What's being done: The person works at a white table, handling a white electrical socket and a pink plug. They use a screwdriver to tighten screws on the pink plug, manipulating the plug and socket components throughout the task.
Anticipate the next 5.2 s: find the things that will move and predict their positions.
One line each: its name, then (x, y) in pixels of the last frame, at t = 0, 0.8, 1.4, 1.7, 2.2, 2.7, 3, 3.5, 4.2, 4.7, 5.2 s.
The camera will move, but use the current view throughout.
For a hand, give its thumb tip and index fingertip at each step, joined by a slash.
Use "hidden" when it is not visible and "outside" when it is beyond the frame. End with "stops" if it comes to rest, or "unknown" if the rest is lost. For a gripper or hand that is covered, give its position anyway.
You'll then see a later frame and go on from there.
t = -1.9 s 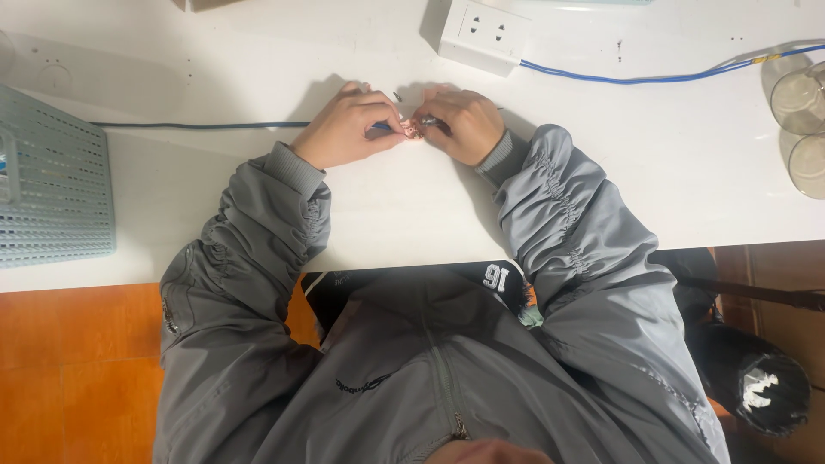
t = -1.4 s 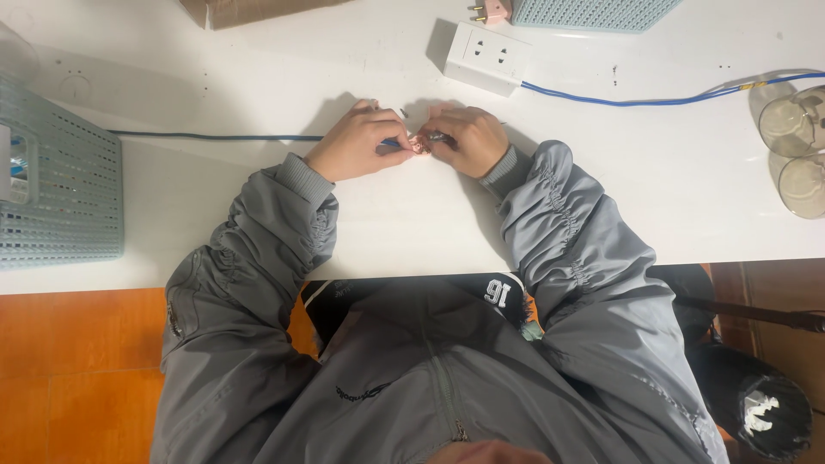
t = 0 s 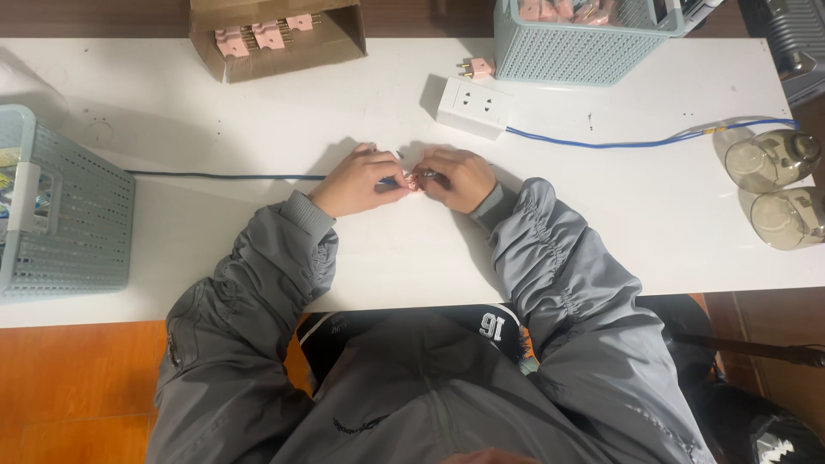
left hand: (407, 191)/(403, 187) (407, 190)/(403, 186) (406, 191)/(401, 186) (406, 192)/(401, 188) (406, 191)/(401, 188) (406, 193)/(401, 189) (407, 190)/(402, 188) (407, 190)/(402, 187) (408, 189)/(404, 187) (408, 186)/(408, 170) (403, 174)/(410, 166)

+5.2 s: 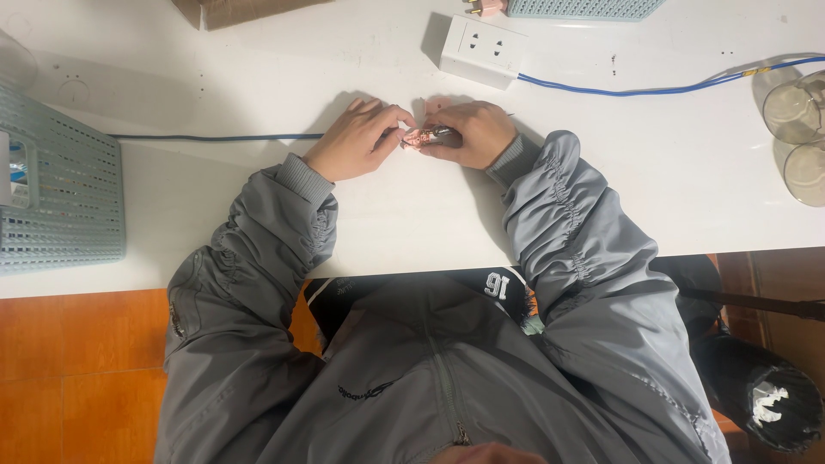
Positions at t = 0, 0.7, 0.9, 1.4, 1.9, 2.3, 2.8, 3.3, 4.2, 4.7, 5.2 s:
clear-handled screwdriver: (445, 133) (448, 110) (463, 94) (472, 86) (453, 90) (453, 90) (445, 106) (439, 103) (449, 95) (476, 102) (468, 109)
left hand: (403, 132)/(410, 123) (364, 110)/(367, 97) (371, 114)/(369, 89) (427, 139)/(424, 122) (431, 143)/(419, 132) (431, 144)/(417, 134) (430, 145)/(414, 134) (427, 144)/(411, 135) (431, 144)/(412, 136) (409, 117)/(407, 108) (402, 110)/(404, 106)
right hand: (422, 150)/(428, 128) (430, 128)/(430, 108) (456, 96)/(447, 77) (468, 76)/(474, 78) (447, 93)/(453, 87) (448, 95)/(449, 89) (443, 103)/(435, 80) (438, 107)/(430, 82) (455, 94)/(446, 70) (440, 112)/(448, 94) (431, 128)/(438, 109)

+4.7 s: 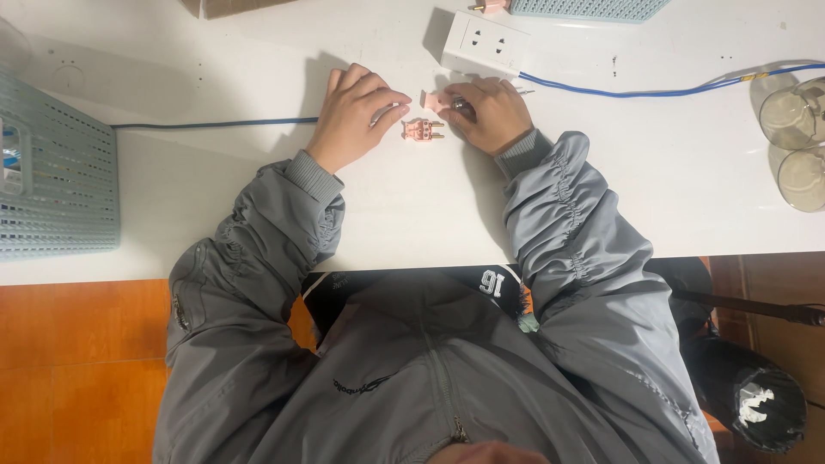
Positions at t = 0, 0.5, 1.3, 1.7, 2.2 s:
pink plug cover: (434, 101) (428, 113) (418, 130) (424, 131) (421, 119)
clear-handled screwdriver: (477, 101) (469, 107) (457, 118) stops
left hand: (409, 113)/(407, 104) (402, 106)/(404, 102) (401, 108)/(392, 112) (423, 128)/(414, 126) (416, 115)/(416, 107)
right hand: (441, 109)/(449, 91) (431, 125)/(438, 106) (422, 144)/(433, 123) (419, 140)/(432, 120) (420, 130)/(428, 105)

